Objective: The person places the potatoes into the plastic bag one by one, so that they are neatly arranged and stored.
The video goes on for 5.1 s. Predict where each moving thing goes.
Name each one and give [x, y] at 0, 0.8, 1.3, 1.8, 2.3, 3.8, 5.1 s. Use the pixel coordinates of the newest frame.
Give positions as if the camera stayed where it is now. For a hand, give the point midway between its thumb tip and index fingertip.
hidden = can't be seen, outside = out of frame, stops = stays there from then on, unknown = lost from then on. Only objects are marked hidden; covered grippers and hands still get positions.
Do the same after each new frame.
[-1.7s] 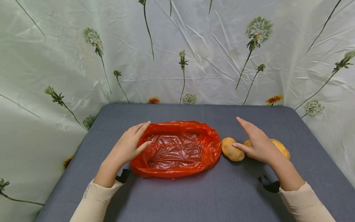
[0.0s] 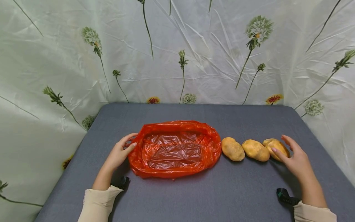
yellow potato: [276, 149] [276, 149] [278, 148] [278, 144] [270, 139] [223, 131] [182, 138]
right hand: [278, 143] [278, 148] [280, 147] [280, 144] [272, 139] [224, 133] [180, 139]

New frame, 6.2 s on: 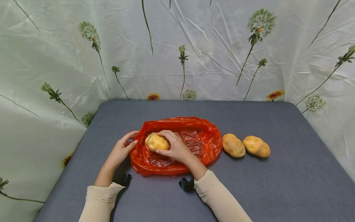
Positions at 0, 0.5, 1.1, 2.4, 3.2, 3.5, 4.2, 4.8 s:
yellow potato: [158, 143] [152, 147] stops
right hand: [154, 144] [149, 148] [148, 149] [161, 142] [178, 136] [187, 136] [202, 136] [216, 135]

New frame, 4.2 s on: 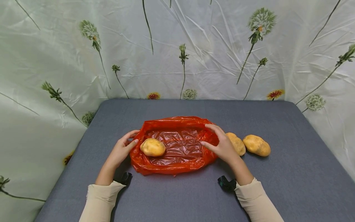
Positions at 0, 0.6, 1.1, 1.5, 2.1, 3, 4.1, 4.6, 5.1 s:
yellow potato: [257, 146] [257, 146] [257, 146] [257, 146] [257, 146] [256, 144] [257, 141] [257, 139] [255, 138]
right hand: [203, 135] [216, 134] [228, 134] [237, 135] [251, 135] [255, 141] [257, 138] [257, 136] [255, 135]

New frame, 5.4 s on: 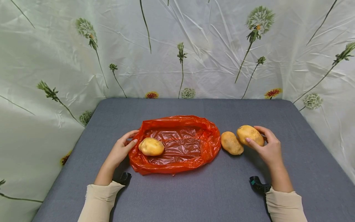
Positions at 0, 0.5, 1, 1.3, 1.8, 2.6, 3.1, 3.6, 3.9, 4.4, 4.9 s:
yellow potato: [250, 136] [243, 136] [234, 136] [227, 137] [214, 135] [199, 134] [190, 135] [181, 136] [175, 136] [172, 139] [172, 140]
right hand: [251, 134] [243, 134] [235, 135] [227, 136] [212, 134] [197, 133] [187, 133] [178, 135] [171, 135] [168, 137] [168, 139]

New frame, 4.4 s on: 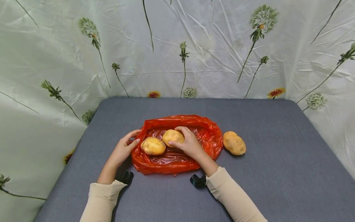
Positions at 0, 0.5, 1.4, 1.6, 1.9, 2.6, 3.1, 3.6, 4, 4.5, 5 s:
right hand: [170, 136] [170, 138] [174, 136] [177, 135] [180, 134] [193, 132] [202, 134] [212, 134] [221, 134] [234, 136] [237, 138]

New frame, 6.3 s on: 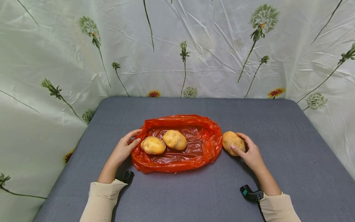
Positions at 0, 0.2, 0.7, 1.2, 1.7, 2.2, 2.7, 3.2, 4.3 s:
yellow potato: [234, 143] [234, 142] [235, 141] [236, 139] [233, 138] [224, 136] [212, 134] [201, 132] [196, 136]
right hand: [234, 141] [235, 140] [237, 139] [237, 137] [234, 136] [225, 135] [213, 133] [200, 131] [194, 133]

